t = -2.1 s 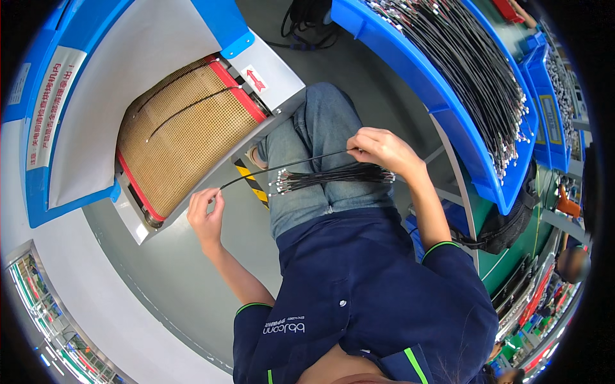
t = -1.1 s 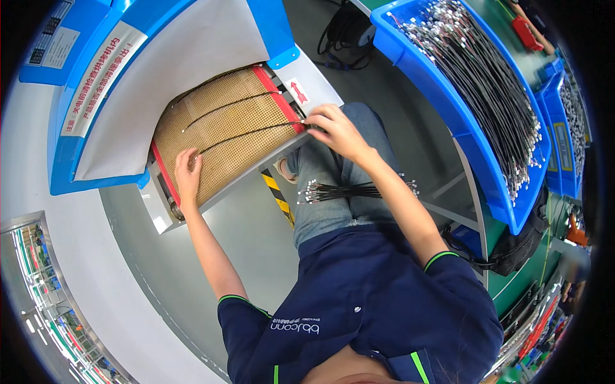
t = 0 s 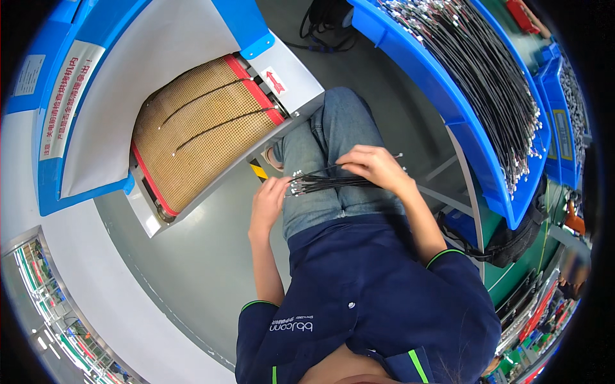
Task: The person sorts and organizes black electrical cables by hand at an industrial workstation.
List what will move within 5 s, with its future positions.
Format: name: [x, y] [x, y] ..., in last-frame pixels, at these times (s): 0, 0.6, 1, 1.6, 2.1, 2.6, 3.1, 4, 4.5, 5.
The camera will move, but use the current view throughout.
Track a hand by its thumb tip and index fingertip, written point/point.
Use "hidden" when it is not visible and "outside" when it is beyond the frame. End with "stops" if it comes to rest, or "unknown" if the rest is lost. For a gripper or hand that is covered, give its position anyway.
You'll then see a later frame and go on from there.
black cable with white connectors: [338, 166] [365, 163] [365, 163] [365, 162] [359, 161] [319, 153] [314, 158] [302, 164] [217, 135] [211, 124]
left hand: [290, 185]/[290, 176] [306, 178]/[303, 172] [309, 180]/[306, 172] [311, 178]/[311, 172] [305, 175]/[306, 172] [254, 180]/[252, 176] [246, 184]/[243, 182] [238, 188]/[235, 186] [183, 156]/[180, 155] [249, 183]/[245, 173]
right hand: [344, 167]/[342, 161] [319, 174]/[318, 169] [322, 175]/[320, 170] [323, 175]/[322, 170] [328, 170]/[329, 164] [370, 144]/[370, 138] [370, 145]/[369, 139] [364, 148]/[365, 144] [275, 117]/[275, 112] [350, 180]/[351, 174]

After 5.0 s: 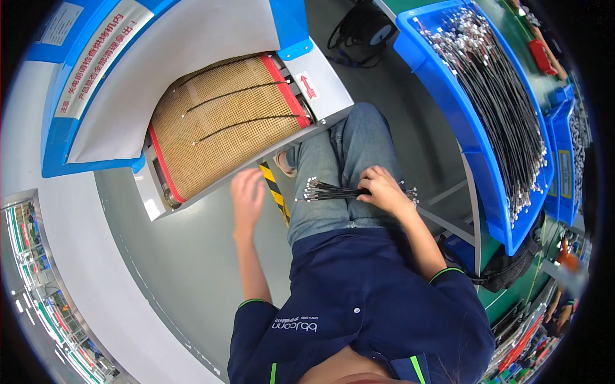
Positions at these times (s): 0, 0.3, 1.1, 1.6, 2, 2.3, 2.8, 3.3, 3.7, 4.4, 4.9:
black cable with white connectors: hidden hidden [359, 186] [379, 178] [384, 173] [376, 189] [370, 191] [374, 188] [375, 186] [372, 186] [338, 172]
left hand: [263, 182]/[260, 172] [309, 192]/[309, 178] [301, 193]/[301, 189] [327, 193]/[325, 189] [333, 196]/[330, 188] [334, 203]/[330, 195] [328, 197]/[328, 188] [329, 192]/[330, 187] [328, 192]/[328, 187] [329, 190]/[329, 185] [275, 186]/[274, 183]
right hand: [361, 194]/[363, 188] [364, 194]/[366, 190] [376, 181]/[374, 176] [346, 189]/[343, 183] [343, 195]/[336, 188] [343, 199]/[341, 194] [341, 194]/[340, 188] [342, 192]/[341, 186] [344, 191]/[342, 185] [347, 190]/[347, 184] [380, 176]/[377, 169]

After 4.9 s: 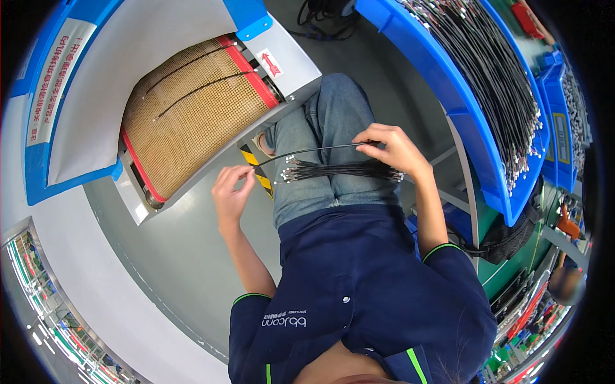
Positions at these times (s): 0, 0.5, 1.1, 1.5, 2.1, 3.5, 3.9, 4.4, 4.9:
black cable with white connectors: [313, 149] [299, 151] [288, 156] [286, 159] [282, 164] [204, 101] stops
black cable with white connectors: hidden hidden hidden hidden hidden hidden [349, 159] [364, 151] [358, 155]
left hand: [251, 171]/[249, 168] [231, 178]/[229, 175] [225, 184]/[222, 181] [225, 183]/[221, 181] [218, 184]/[214, 181] [292, 171]/[291, 159] [291, 177]/[290, 171] [299, 175]/[301, 168] [306, 175]/[306, 169]
right hand: [360, 148]/[356, 141] [360, 140]/[360, 135] [351, 143]/[352, 139] [351, 143]/[354, 138] [349, 150]/[351, 147] [347, 167]/[349, 162] [337, 164]/[335, 158] [330, 168]/[324, 162] [321, 176]/[315, 169]

